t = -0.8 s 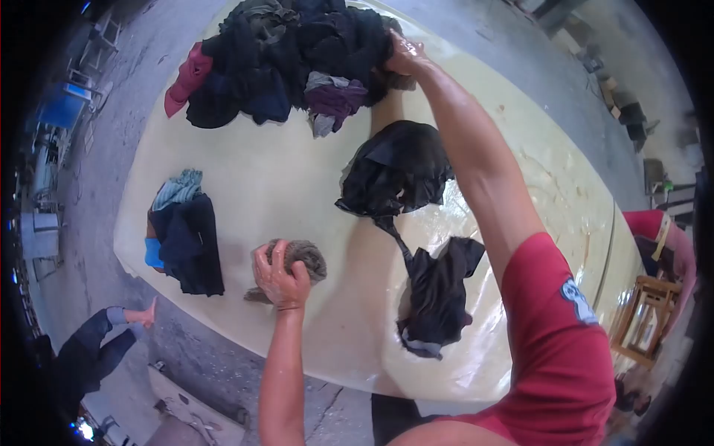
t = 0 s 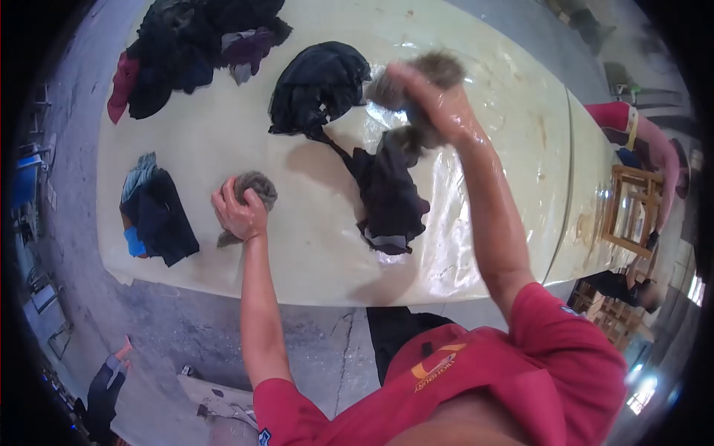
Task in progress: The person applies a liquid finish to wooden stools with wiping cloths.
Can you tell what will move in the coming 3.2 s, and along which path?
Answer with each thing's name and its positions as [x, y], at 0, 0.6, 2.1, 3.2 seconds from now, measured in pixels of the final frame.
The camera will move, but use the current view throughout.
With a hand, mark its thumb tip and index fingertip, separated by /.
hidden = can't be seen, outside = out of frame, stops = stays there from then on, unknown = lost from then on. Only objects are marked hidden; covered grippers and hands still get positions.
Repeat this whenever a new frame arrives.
brown wiping cloth: [252, 195] [254, 199] [567, 281] [564, 306]
brown wiping cloth: [418, 91] hidden [581, 388] [571, 322]
dark crumpled rag: [389, 198] outside hidden hidden
left hand: [244, 193]/[235, 181] [244, 186]/[232, 177] [575, 287]/[574, 269] [571, 312]/[565, 299]
right hand: [385, 81]/[386, 84] [282, 79]/[292, 27] [583, 401]/[589, 394] [580, 313]/[574, 311]

